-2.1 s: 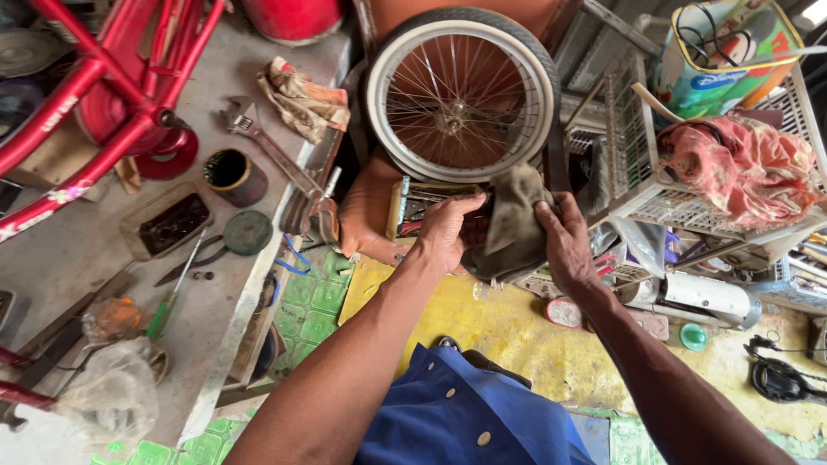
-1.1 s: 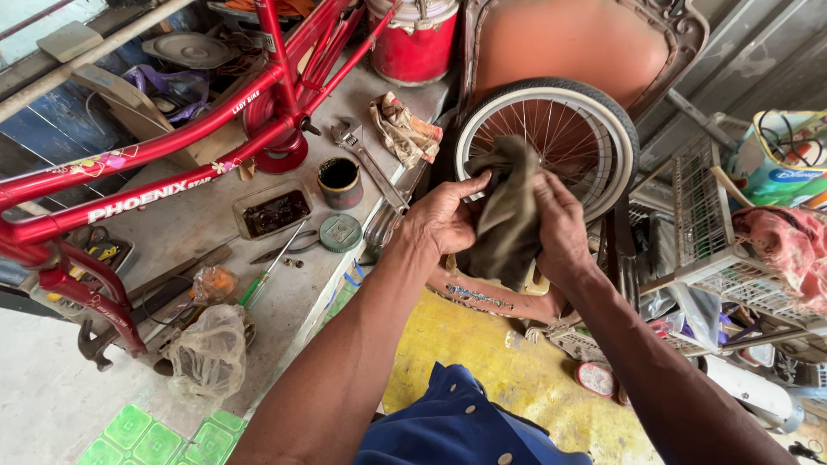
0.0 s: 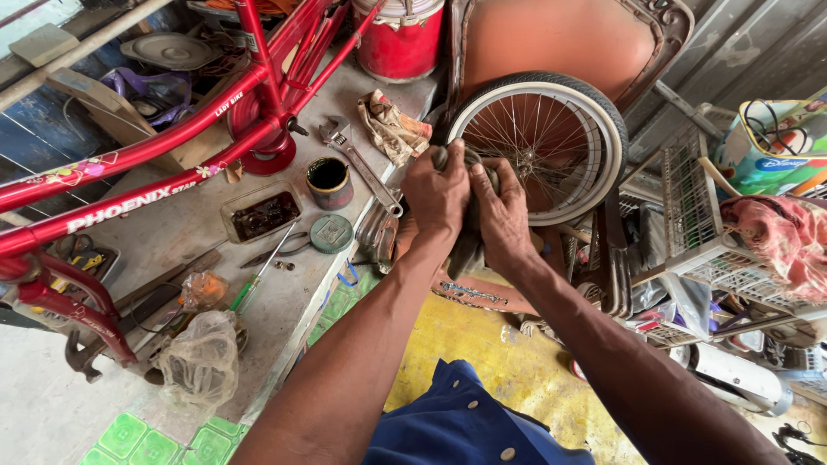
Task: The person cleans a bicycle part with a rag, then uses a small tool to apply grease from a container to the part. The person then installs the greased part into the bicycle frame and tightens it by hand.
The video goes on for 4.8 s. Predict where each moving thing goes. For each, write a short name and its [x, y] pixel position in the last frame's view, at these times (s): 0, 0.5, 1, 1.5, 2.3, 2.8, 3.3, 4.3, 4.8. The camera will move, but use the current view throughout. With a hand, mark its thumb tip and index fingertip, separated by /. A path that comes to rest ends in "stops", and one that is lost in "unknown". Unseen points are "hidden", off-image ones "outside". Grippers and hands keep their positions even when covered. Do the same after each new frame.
dark olive rag: [468, 213] [472, 205] [468, 206] [483, 175] [490, 191] [493, 205] [494, 197] [495, 213] [496, 216]
left hand: [458, 143]/[455, 177] [458, 141]/[461, 165] [432, 127]/[445, 171] [476, 153]/[462, 172] [489, 168]/[488, 164] [483, 175]/[485, 159] [486, 163]/[483, 147] [496, 166]/[491, 149] [487, 176]/[479, 158]
right hand: [475, 168]/[467, 172] [488, 185]/[475, 172] [472, 175]/[466, 173] [481, 173]/[493, 164] [517, 173]/[501, 154] [508, 145]/[491, 148] [508, 141]/[500, 144] [520, 145]/[495, 163] [502, 155]/[489, 174]

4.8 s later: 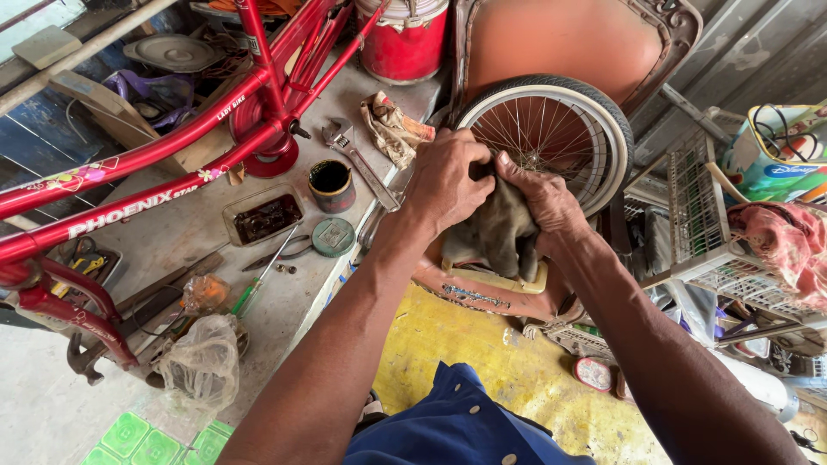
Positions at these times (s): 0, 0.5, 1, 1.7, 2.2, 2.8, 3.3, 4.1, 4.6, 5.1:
dark olive rag: [499, 222] [500, 215] [500, 224] [497, 212] [500, 212] [502, 192] [496, 198] [500, 204] stops
left hand: [490, 181]/[482, 163] [492, 175]/[487, 155] [492, 180]/[489, 159] [491, 171]/[487, 150] [489, 168]/[489, 146] [487, 179]/[484, 169] [488, 164]/[486, 155] [488, 149]/[495, 153] [491, 148]/[501, 156] [499, 148]/[486, 174]
right hand: [506, 161]/[492, 179] [534, 151]/[507, 170] [503, 145]/[481, 166] [517, 151]/[502, 155] [521, 143]/[496, 168] [495, 165]/[506, 160] [502, 182]/[493, 157] [513, 173]/[506, 172] [517, 171]/[501, 145] [498, 176]/[500, 145]

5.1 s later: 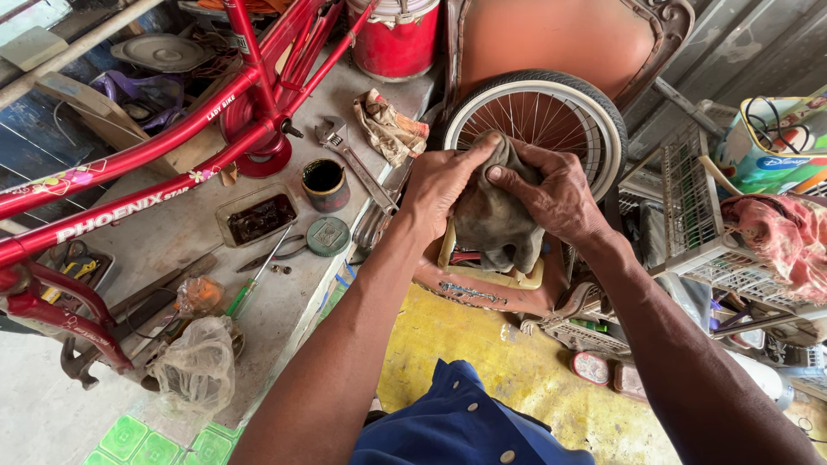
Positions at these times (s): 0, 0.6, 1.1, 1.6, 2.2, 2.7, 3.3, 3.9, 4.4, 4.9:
dark olive rag: [496, 207] [497, 217] [504, 215] [510, 226] [509, 229] [498, 220] [520, 228] [571, 263] [619, 291] [623, 285]
small dark metal bearing cup: hidden hidden hidden hidden hidden hidden [505, 173] [524, 200] [553, 214] [559, 219]
left hand: [492, 144]/[479, 171] [491, 152]/[496, 165] [496, 159]/[505, 166] [498, 151]/[506, 163] [509, 168]/[514, 178] [467, 140]/[495, 159] [491, 148]/[506, 166] [529, 193]/[527, 200] [556, 213]/[552, 217] [557, 217]/[554, 222]
right hand: [491, 173]/[493, 142] [489, 188]/[493, 159] [497, 192]/[498, 148] [501, 185]/[518, 184] [494, 190]/[498, 162] [511, 170]/[500, 153] [518, 178]/[504, 167] [584, 230]/[589, 224] [643, 255]/[648, 256] [632, 253]/[656, 257]

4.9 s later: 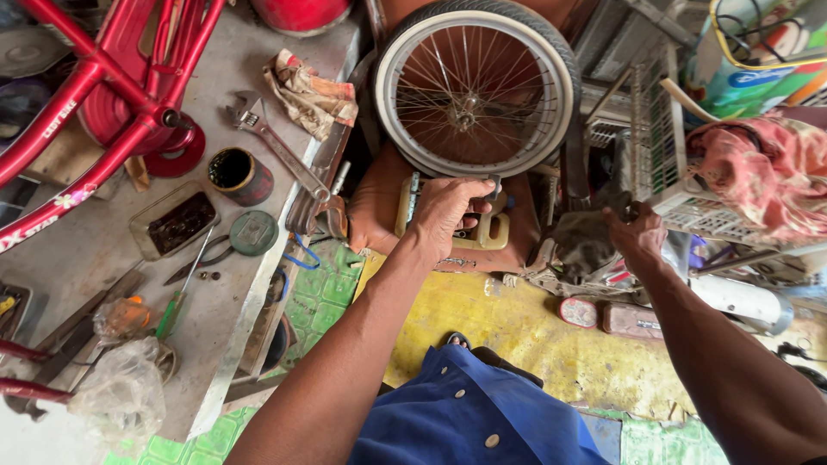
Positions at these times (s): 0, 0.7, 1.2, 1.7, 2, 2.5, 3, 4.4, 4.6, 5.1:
dark olive rag: [588, 240] [582, 240] [596, 215] hidden hidden hidden hidden hidden hidden hidden
small dark metal bearing cup: [494, 187] [470, 176] [381, 163] [288, 164] [262, 170] [254, 195] [256, 211] [171, 390] hidden hidden
crumpled clear plastic bag: [120, 394] [120, 394] [120, 394] [120, 394] [120, 394] [120, 394] [120, 394] [144, 379] [179, 362] [176, 359]
left hand: [490, 185]/[491, 190] [468, 180]/[471, 177] [379, 169]/[383, 168] [288, 168]/[292, 169] [265, 173]/[268, 175] [255, 193]/[259, 196] [254, 209]/[260, 212] [160, 385]/[177, 380] [179, 365]/[191, 363] [181, 355]/[188, 360]
right hand: [599, 202]/[629, 201] [586, 227]/[609, 207] [509, 166]/[513, 165] [351, 143]/[355, 136] [308, 147]/[312, 142] [291, 141]/[291, 139] [301, 136]/[300, 133] [174, 369]/[174, 366] [206, 333]/[206, 330] [212, 311]/[215, 327]

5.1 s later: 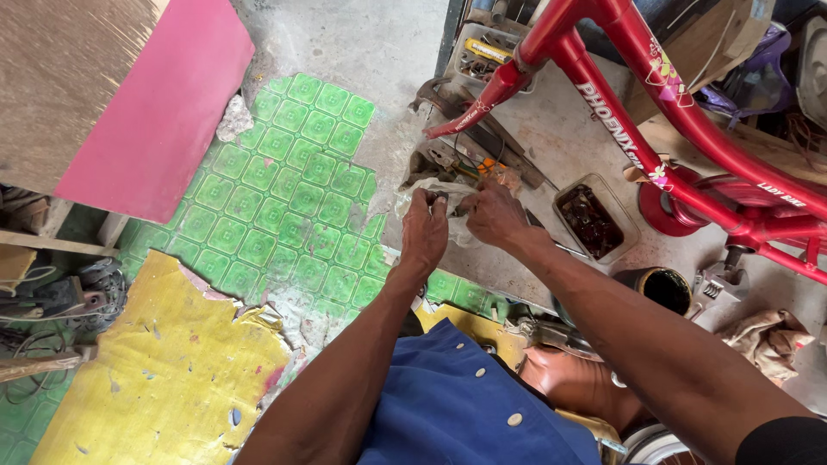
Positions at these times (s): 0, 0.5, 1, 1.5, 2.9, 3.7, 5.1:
small dark metal bearing cup: hidden hidden hidden hidden [617, 254] [628, 271] [637, 275]
crumpled clear plastic bag: [442, 207] [436, 200] [430, 197] [426, 188] [407, 190] stops
small ball bearing ring: hidden hidden hidden [451, 203] [637, 260] [638, 275] [648, 279]
left hand: [442, 196]/[434, 197] [442, 199]/[436, 199] [443, 202]/[436, 204] [437, 194]/[430, 196] [625, 240]/[629, 251] [632, 258]/[636, 265] [639, 265]/[642, 266]
right hand: [477, 212]/[460, 212] [460, 216]/[461, 214] [457, 219]/[459, 212] [459, 199]/[461, 196] [651, 264]/[652, 261] [650, 283]/[656, 278] [639, 295]/[650, 287]

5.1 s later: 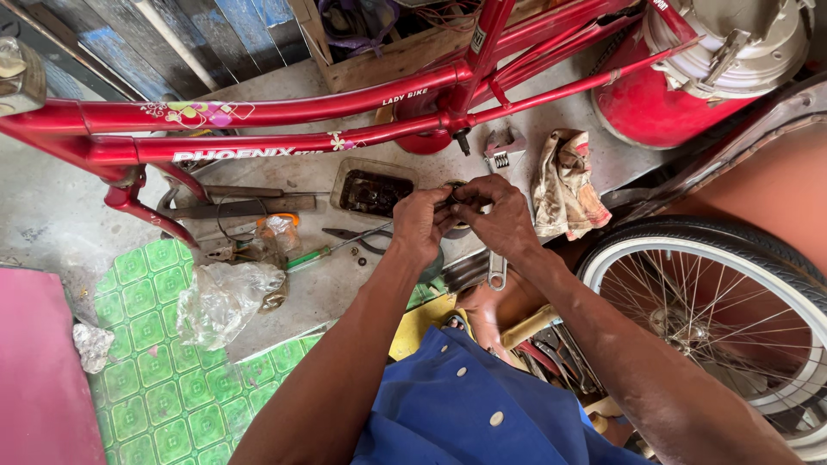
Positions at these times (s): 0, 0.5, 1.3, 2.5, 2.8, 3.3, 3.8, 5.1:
small dark metal bearing cup: [451, 196] [453, 195] [453, 201] [428, 219] [424, 220] [427, 215] [421, 213] [432, 194]
thin grease applicator stick: hidden hidden hidden [495, 213] [473, 210] [490, 183] [478, 188] [476, 188]
left hand: [444, 189]/[449, 187] [445, 187]/[449, 185] [441, 197]/[443, 196] [422, 205]/[424, 211] [420, 205]/[420, 213] [422, 202]/[425, 205] [414, 203]/[421, 203] [426, 186]/[429, 185]
right hand: [457, 212]/[461, 198] [459, 209]/[465, 194] [464, 203]/[465, 201] [479, 217]/[492, 217] [466, 210]/[473, 212] [482, 181]/[485, 184] [474, 188]/[475, 187] [498, 189]/[498, 178]

